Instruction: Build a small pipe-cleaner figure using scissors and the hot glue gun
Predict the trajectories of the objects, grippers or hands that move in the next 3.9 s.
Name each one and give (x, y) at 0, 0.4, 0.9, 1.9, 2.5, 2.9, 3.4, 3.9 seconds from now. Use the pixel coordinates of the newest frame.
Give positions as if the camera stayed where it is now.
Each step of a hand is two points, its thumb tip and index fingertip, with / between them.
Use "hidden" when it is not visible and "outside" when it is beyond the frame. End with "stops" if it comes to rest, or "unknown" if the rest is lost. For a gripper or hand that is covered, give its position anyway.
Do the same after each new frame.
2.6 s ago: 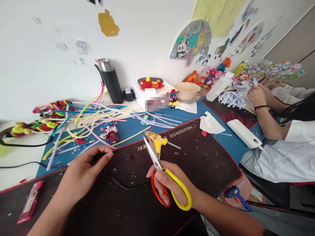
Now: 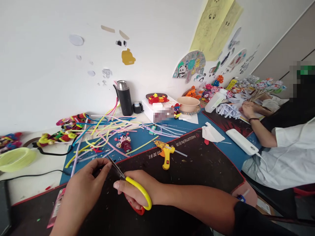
scissors with red and yellow handles: (127, 180) (129, 186) (129, 187) (130, 187) (131, 188) (132, 188) (137, 179) (139, 175)
short black pipe-cleaner piece: (113, 162) (117, 168) (118, 169) (118, 170) (116, 168) (108, 163) (123, 173) (120, 166)
left hand: (109, 163)/(109, 165) (115, 168)/(115, 172) (116, 168)/(117, 173) (115, 167)/(117, 172) (114, 167)/(114, 170) (105, 161)/(104, 164) (120, 169)/(118, 171) (120, 168)/(118, 170)
right hand: (114, 185)/(121, 193) (120, 189)/(124, 198) (122, 191)/(124, 198) (122, 194)/(122, 198) (122, 193)/(123, 200) (119, 193)/(124, 205) (128, 176)/(128, 190) (127, 177)/(128, 184)

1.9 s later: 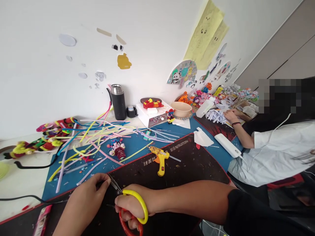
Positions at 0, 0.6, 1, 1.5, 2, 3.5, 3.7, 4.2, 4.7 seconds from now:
scissors with red and yellow handles: (125, 197) (126, 198) (127, 200) (133, 190) (135, 185) (133, 178) (133, 177) (138, 169) (135, 170)
short black pipe-cleaner piece: (111, 180) (109, 178) (100, 173) (116, 183) (113, 176) (119, 180) (119, 179) (116, 174) (121, 174)
left hand: (108, 177)/(109, 182) (106, 177)/(106, 180) (97, 172)/(95, 175) (114, 180)/(111, 181) (114, 178)/(111, 180) (123, 184)/(120, 177) (123, 181)/(120, 176) (118, 175)/(117, 182) (121, 178)/(121, 173)
right hand: (116, 206)/(117, 211) (116, 205)/(118, 214) (114, 206)/(120, 219) (124, 188)/(123, 202) (124, 189)/(124, 196) (116, 183)/(122, 181) (116, 182)/(122, 181) (123, 168)/(128, 170) (117, 172)/(125, 174)

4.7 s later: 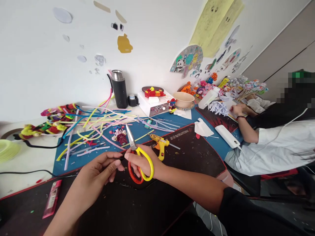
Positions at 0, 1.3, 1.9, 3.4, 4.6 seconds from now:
short black pipe-cleaner piece: (123, 156) (122, 159) (123, 162) (123, 161) (124, 164)
left hand: (123, 160)/(123, 156) (124, 158)/(119, 162) (124, 161)/(120, 165) (125, 158)/(120, 163) (127, 161)/(122, 170)
right hand: (119, 154)/(127, 156) (122, 155)/(127, 160) (119, 158)/(125, 161) (119, 159)/(125, 161) (120, 161)/(129, 163)

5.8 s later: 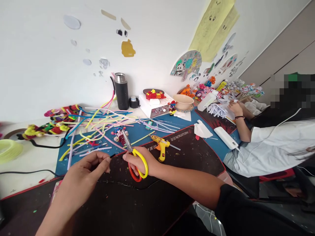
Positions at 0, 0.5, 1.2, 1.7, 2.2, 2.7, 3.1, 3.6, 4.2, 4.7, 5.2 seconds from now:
scissors with red and yellow handles: (132, 154) (136, 152) (139, 155) (135, 165) (129, 172) (125, 173) (126, 173) stops
short black pipe-cleaner piece: (112, 156) (111, 156) (110, 154) (106, 152) (106, 151) (109, 150) (109, 150) (110, 152) (110, 155) (111, 158) (110, 164)
left hand: (112, 157)/(108, 162) (112, 157)/(108, 162) (111, 153)/(106, 164) (107, 150)/(103, 157) (106, 150)/(102, 157) (107, 156)/(106, 158) (103, 161)/(109, 160) (105, 158)/(106, 161) (105, 159)/(104, 164) (106, 162)/(106, 169) (106, 163)/(106, 169)
right hand: (122, 157)/(128, 161) (124, 154)/(132, 161) (123, 156)/(125, 165) (128, 164)/(118, 173) (113, 173)/(118, 178) (107, 181)/(119, 180) (107, 181)/(122, 182) (106, 184)/(123, 183) (111, 180)/(125, 182) (114, 182)/(121, 185) (116, 185)/(123, 190)

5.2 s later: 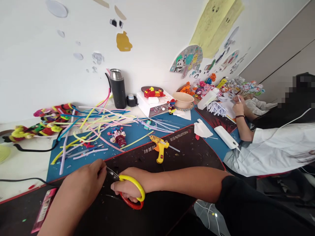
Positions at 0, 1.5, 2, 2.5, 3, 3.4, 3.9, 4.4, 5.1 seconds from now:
scissors with red and yellow handles: (123, 182) (166, 140) (186, 141) (185, 144) stops
short black pipe-cleaner piece: (107, 167) (112, 165) (108, 160) (108, 157) (110, 159) (115, 161) (114, 162) (107, 160) (102, 158)
left hand: (102, 166)/(102, 172) (108, 164)/(110, 167) (104, 162)/(105, 163) (104, 159)/(102, 161) (111, 159)/(106, 158) (115, 161)/(110, 158) (114, 162)/(113, 158) (107, 159)/(103, 158) (105, 157)/(102, 155)
right hand: (113, 190)/(120, 196) (151, 141)/(159, 149) (175, 142)/(183, 142) (182, 149)/(183, 144) (170, 146)/(167, 145) (122, 163)/(123, 160) (114, 163)/(115, 163) (121, 160)/(122, 163) (119, 167)/(121, 169)

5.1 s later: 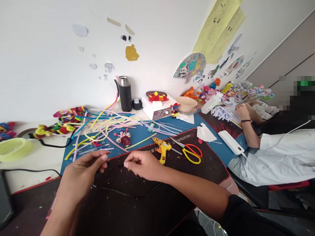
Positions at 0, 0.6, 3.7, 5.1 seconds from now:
short black pipe-cleaner piece: (109, 155) (115, 158) hidden hidden
slim pink plastic case: (52, 206) (52, 206) (117, 156) (172, 160)
left hand: (111, 155)/(109, 153) (116, 158)/(113, 153) (119, 132)/(113, 135) (147, 154)/(144, 157)
right hand: (123, 165)/(125, 167) (124, 167)/(126, 169) (115, 157)/(118, 150) (174, 162)/(172, 165)

